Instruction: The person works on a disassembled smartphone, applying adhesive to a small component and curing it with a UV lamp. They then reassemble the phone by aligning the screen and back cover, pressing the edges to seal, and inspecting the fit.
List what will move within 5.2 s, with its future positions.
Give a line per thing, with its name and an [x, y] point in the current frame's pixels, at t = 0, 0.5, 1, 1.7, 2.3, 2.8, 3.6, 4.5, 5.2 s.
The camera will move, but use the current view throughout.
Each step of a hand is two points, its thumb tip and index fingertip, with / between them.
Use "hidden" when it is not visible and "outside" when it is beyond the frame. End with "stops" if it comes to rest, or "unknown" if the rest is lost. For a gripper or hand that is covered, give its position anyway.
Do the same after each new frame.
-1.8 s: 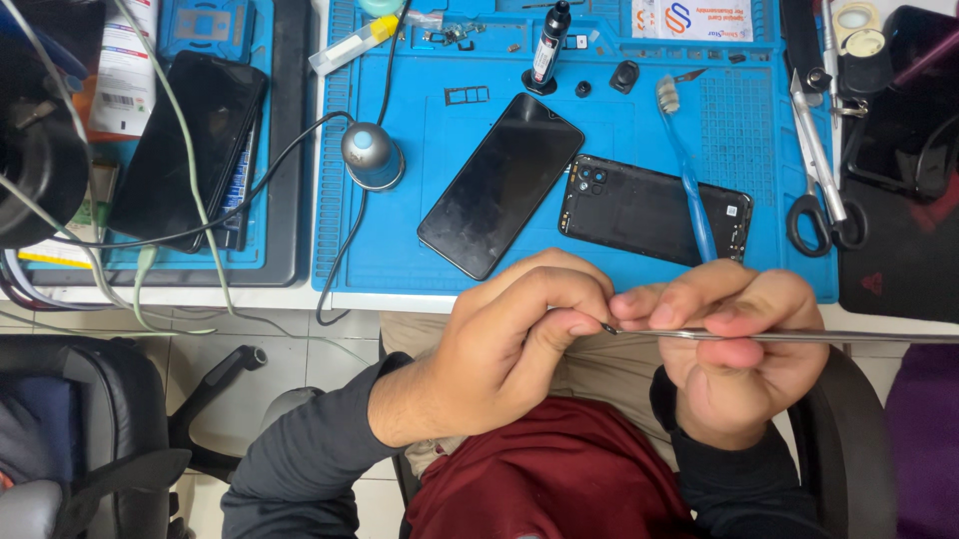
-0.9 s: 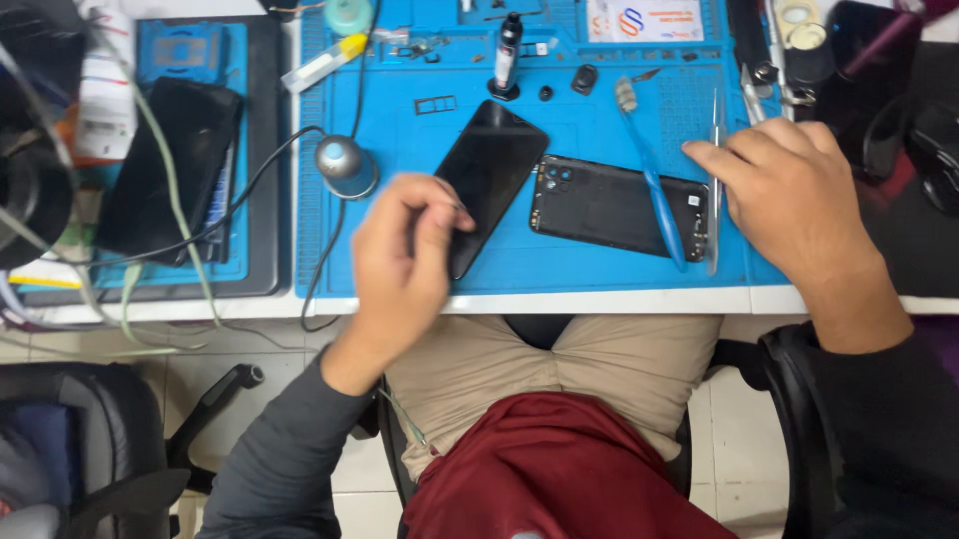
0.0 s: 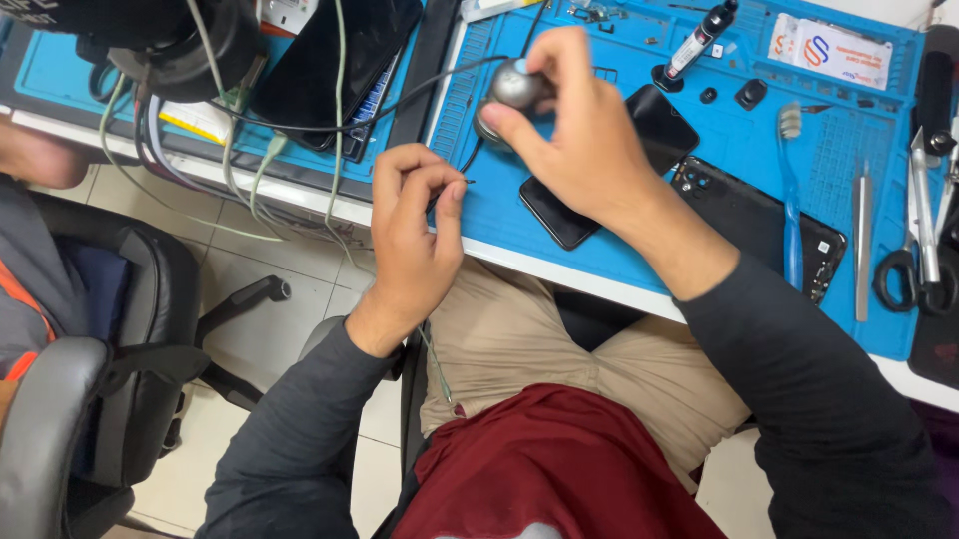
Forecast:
silver UV lamp: [511, 102] [501, 128] [503, 128] [501, 130] [500, 130] [500, 129] [498, 131] [513, 125] [501, 130]
left hand: [458, 182]/[457, 177] [461, 178]/[460, 174] [458, 179]/[454, 172] [456, 180]/[455, 172] [456, 182]/[455, 174] [458, 181]/[455, 175] [457, 183]/[455, 177] [488, 189]/[484, 192] [541, 230]/[537, 226]
right hand: [492, 114]/[534, 63] [497, 136]/[534, 90] [496, 141]/[534, 91] [493, 151]/[531, 99] [493, 152]/[530, 102] [493, 152]/[529, 101] [493, 154]/[528, 102] [510, 151]/[530, 92] [787, 229]/[824, 197]

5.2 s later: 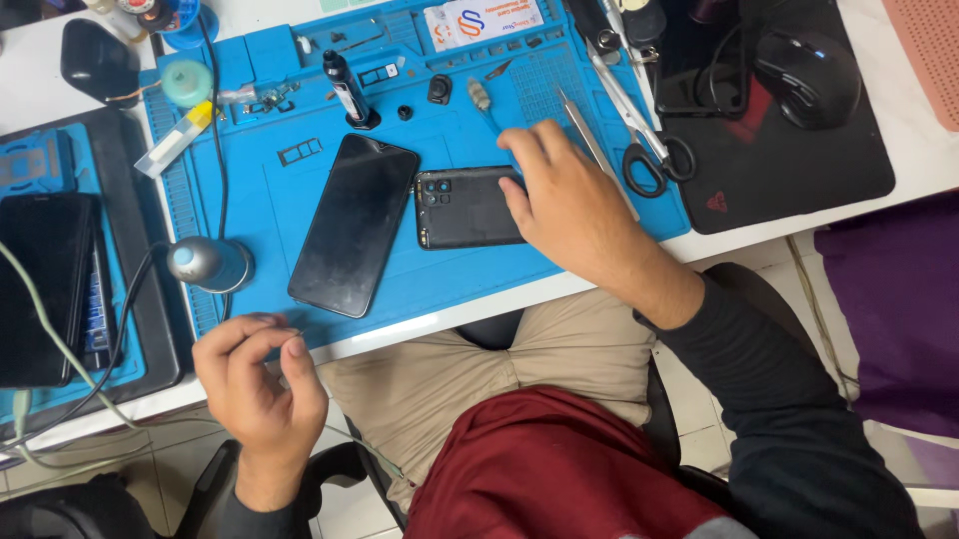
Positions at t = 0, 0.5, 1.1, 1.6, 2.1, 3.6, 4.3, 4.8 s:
metal tweezers: [590, 144] [574, 109] [498, 45] [530, 65] stops
tiny black phone component: hidden hidden hidden [450, 261] [474, 246] hidden hidden hidden
blue toothbrush: [489, 117] [489, 117] [489, 117] [528, 133] [559, 117] stops
left hand: [295, 333]/[287, 334] [302, 335]/[296, 336] [374, 318]/[368, 311] [440, 269]/[441, 263] [463, 251]/[460, 243] [457, 284]/[463, 247] [396, 257]/[326, 190] [364, 299]/[286, 189]
right hand: [503, 186]/[508, 143] [574, 128]/[580, 89] [505, 142]/[519, 100] [550, 160]/[543, 129] [485, 250]/[484, 238] [479, 178]/[486, 168] [480, 182]/[490, 170] [500, 171]/[491, 134]

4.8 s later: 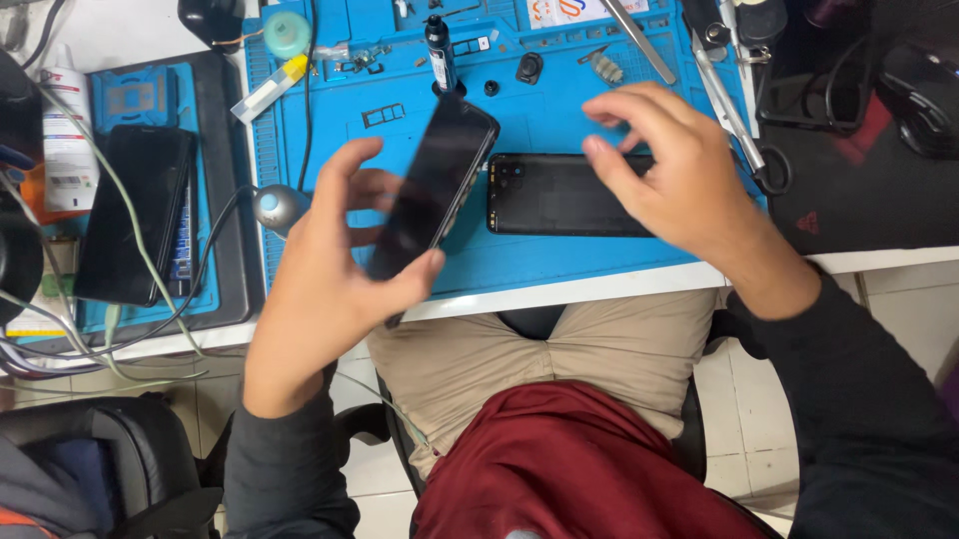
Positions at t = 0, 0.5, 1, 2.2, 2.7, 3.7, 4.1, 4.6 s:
black smartphone with screen: [432, 202] [508, 236] [606, 208] [580, 184] [579, 194] [556, 261] [556, 258] [557, 268]
black phone back cover: [572, 195] [572, 195] [572, 195] [580, 193] [577, 199] [556, 261] [556, 257] [556, 250]
left hand: [436, 267]/[376, 147] [486, 324]/[420, 138] [525, 253]/[506, 201] [527, 245]/[526, 179] [530, 242]/[544, 142] [525, 268]/[540, 247] [526, 265]/[540, 244] [532, 261]/[538, 228]
right hand: [589, 154]/[587, 112] [588, 274]/[532, 252] [657, 262]/[617, 194] [617, 245]/[608, 147] [615, 247]/[597, 140] [579, 280]/[584, 249] stops

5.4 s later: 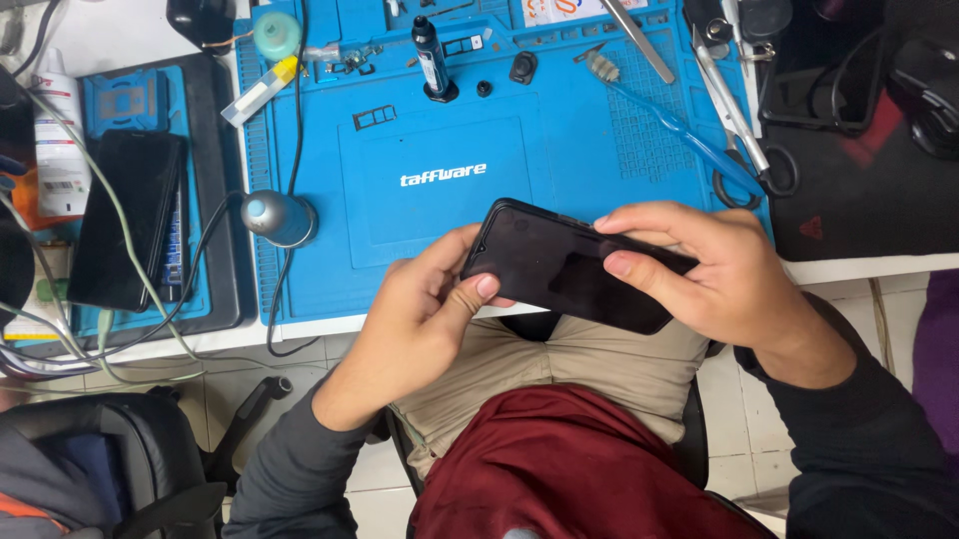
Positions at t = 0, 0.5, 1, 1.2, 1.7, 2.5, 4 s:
black smartphone with screen: [577, 269] [565, 265] [545, 256] [542, 261] [555, 261] [555, 265] [575, 289]
left hand: [495, 277]/[510, 228] [512, 309]/[507, 271] [514, 299]/[495, 286] [541, 307]/[522, 301] [566, 330]/[542, 323] [514, 277]/[517, 264] [530, 277]/[545, 198]
right hand: [618, 262]/[612, 223] [644, 236]/[593, 219] [610, 283]/[608, 255] [584, 284]/[588, 256] [576, 319]/[594, 288] [591, 259]/[605, 247] [636, 317]/[653, 172]

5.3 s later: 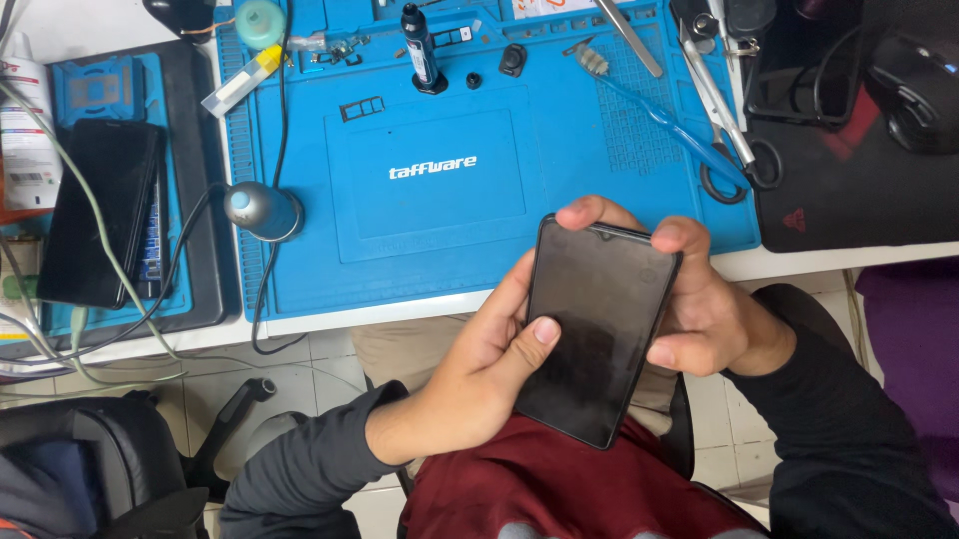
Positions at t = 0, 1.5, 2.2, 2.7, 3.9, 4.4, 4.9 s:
black smartphone with screen: [593, 329] [568, 312] [568, 316] [567, 315] [503, 260] [486, 185] [472, 200]
left hand: [552, 325]/[560, 242] [594, 397]/[502, 210] [595, 399]/[502, 216] [592, 394]/[496, 218] [538, 302]/[458, 146] [464, 218]/[481, 148] [453, 220]/[455, 188]
right hand: [651, 351]/[657, 236] [614, 346]/[612, 228] [609, 350]/[603, 220] [608, 348]/[597, 224] [549, 171]/[515, 42] unknown

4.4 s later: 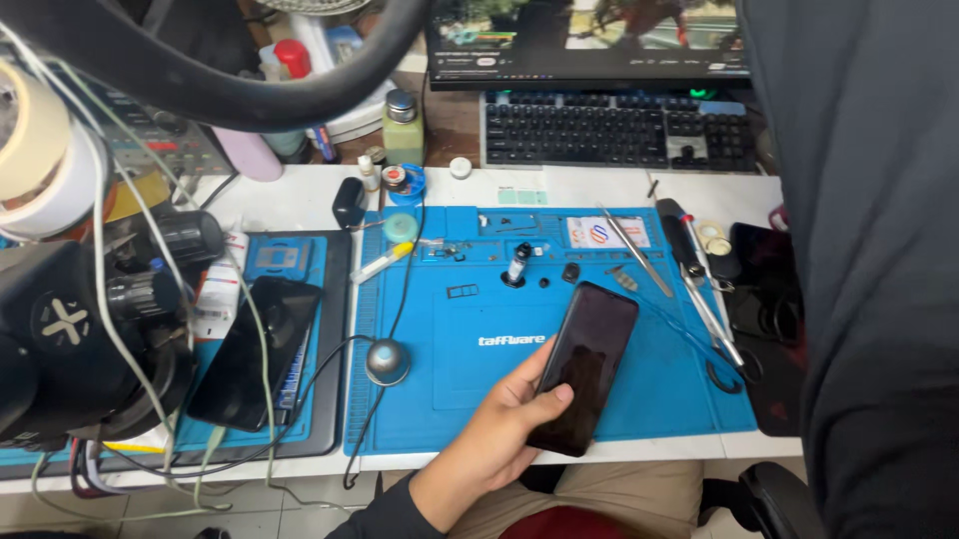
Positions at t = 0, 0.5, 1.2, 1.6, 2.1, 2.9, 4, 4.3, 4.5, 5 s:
black smartphone with screen: [583, 368] [573, 379] [575, 370] [568, 376] [567, 379] [548, 390] [549, 401] [554, 400] [565, 403] [600, 414]
left hand: [569, 394]/[575, 337] [556, 393]/[561, 368] [541, 380]/[529, 357] [538, 381]/[523, 358] [537, 382]/[521, 364] [546, 389]/[529, 368] [584, 407]/[514, 352] [586, 406]/[522, 352] [596, 406]/[540, 361] [625, 423]/[606, 378]

